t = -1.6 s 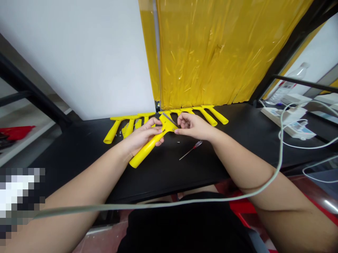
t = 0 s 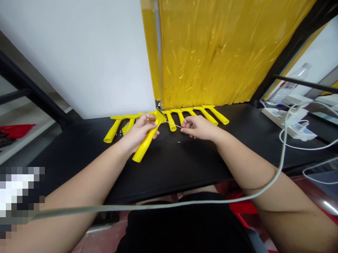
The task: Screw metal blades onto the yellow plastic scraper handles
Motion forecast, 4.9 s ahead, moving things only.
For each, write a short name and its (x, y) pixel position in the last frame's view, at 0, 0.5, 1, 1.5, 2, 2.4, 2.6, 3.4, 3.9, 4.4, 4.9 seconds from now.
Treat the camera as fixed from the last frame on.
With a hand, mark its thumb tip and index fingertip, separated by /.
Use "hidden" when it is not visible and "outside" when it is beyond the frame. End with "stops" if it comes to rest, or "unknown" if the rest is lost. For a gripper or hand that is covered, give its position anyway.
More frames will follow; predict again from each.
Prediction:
small screwdriver: (180, 126) (179, 123) (179, 122) (179, 121) (179, 122) (180, 122) (180, 122) (179, 122) (177, 123) (178, 127) (177, 140)
right hand: (181, 132)/(184, 130) (179, 124)/(180, 125) (180, 121)/(181, 126) (179, 122)/(181, 124) (178, 124)/(181, 122) (180, 119)/(182, 127) (180, 120)/(183, 127) (178, 120)/(185, 129) (174, 123)/(187, 129) (180, 133)/(181, 136) (181, 145)/(181, 147)

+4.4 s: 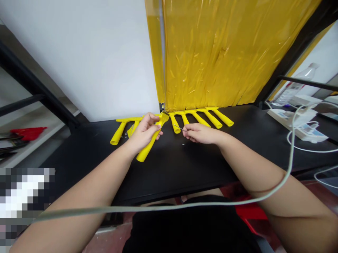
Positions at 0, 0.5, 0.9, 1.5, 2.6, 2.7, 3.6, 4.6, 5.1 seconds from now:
yellow plastic scraper with blade: (153, 137) (155, 139) (158, 141) (160, 148) (155, 141) stops
small screwdriver: (183, 129) (181, 142) (187, 125) (186, 126) (179, 125) (179, 125) (181, 125) (181, 122) (180, 121)
small metal screw: (183, 144) (183, 146) (179, 129) (175, 130) hidden hidden hidden hidden hidden
left hand: (163, 126)/(157, 122) (165, 128)/(159, 124) (167, 131)/(162, 126) (174, 135)/(169, 131) (162, 126)/(158, 121) (163, 127)/(159, 122) (166, 129)/(162, 125) (164, 128)/(160, 123) (163, 126)/(158, 122)
right hand: (185, 135)/(185, 138) (186, 146)/(185, 149) (179, 131)/(181, 131) (175, 131)/(176, 130) (180, 130)/(181, 126) (180, 130)/(181, 127) (181, 122)/(181, 124) (183, 118)/(187, 129) (181, 122)/(185, 125)

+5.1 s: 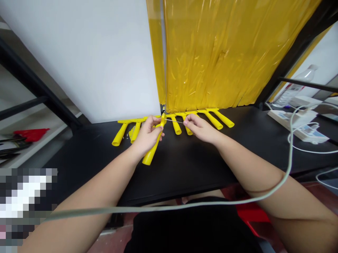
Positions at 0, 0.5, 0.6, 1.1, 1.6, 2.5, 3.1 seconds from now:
yellow plastic scraper with blade: (155, 141) (154, 141) (154, 141) (153, 137) (147, 130) (158, 128) (164, 127)
small screwdriver: (181, 122) (181, 124) (180, 122) (181, 121) (181, 116) (177, 136) (176, 137)
left hand: (164, 127)/(160, 123) (162, 127)/(158, 124) (161, 127)/(158, 123) (162, 125)/(156, 123) (155, 124)/(148, 116) (159, 123)/(158, 119) (166, 121)/(166, 118)
right hand: (182, 123)/(186, 126) (181, 125)/(183, 125) (182, 125)/(185, 126) (180, 118)/(188, 127) (184, 121)/(183, 124) (179, 133)/(176, 130) (179, 133)/(176, 129)

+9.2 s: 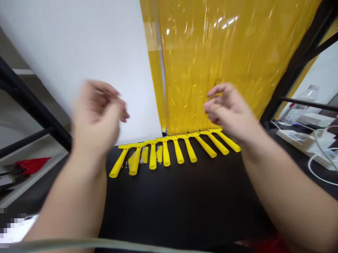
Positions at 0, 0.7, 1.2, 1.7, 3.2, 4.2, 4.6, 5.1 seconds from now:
small screwdriver: hidden (193, 139) (194, 138) (194, 136) (206, 127) (206, 126) (202, 128) (202, 129)
yellow plastic scraper handle: (153, 154) (154, 150) (154, 149) (143, 148) (200, 134) (201, 132) (199, 134) (199, 135)
yellow plastic clamp plate: (160, 154) (160, 154) (160, 154) (160, 154) (160, 155) (157, 173) (180, 191) (187, 189)
left hand: (132, 113)/(134, 106) (158, 156)/(155, 152) (154, 156)/(156, 152) (141, 149)/(140, 146) (155, 153)/(162, 150) (159, 188)/(162, 184) (170, 207)/(181, 200) (170, 176)/(174, 174)
right hand: (207, 107)/(209, 98) (197, 145)/(194, 142) (198, 145)/(195, 141) (198, 143)/(196, 140) (194, 132)/(195, 134) (195, 134)/(197, 133) (193, 135)/(194, 135) (192, 137)/(194, 137)

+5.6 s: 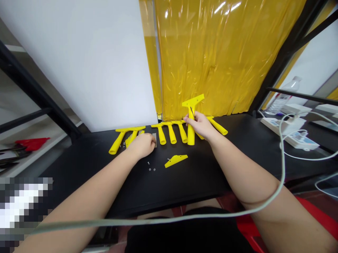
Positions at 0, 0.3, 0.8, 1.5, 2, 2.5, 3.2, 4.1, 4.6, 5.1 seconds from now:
small screwdriver: (192, 112) (192, 113) (191, 114) (194, 115) (193, 115) (189, 116) (185, 124) (182, 134) (182, 134) (182, 129)
yellow plastic scraper handle: (191, 120) (191, 120) (190, 121) (193, 121) (192, 122) (190, 123) (187, 129) (187, 140) stops
metal scraper blade: (154, 139) (154, 153) (156, 155) (158, 158) (157, 154) (152, 154) (154, 146) (161, 132) (161, 134) (157, 131)
left hand: (152, 143)/(155, 147) (151, 154)/(155, 157) (174, 161)/(174, 156) (160, 144)/(161, 148) (159, 149)/(155, 148) (155, 149)/(155, 144) (154, 139)/(157, 136) (160, 137)/(159, 132) (161, 138)/(159, 134) (155, 133)/(156, 132)
right hand: (184, 119)/(186, 119) (183, 119)/(185, 120) (183, 121)/(185, 121) (185, 121)/(188, 121) (184, 120)/(187, 120) (182, 124)/(185, 123) (179, 131)/(180, 131) (178, 144)/(177, 143) (178, 142)/(178, 143) (179, 139)/(182, 136)

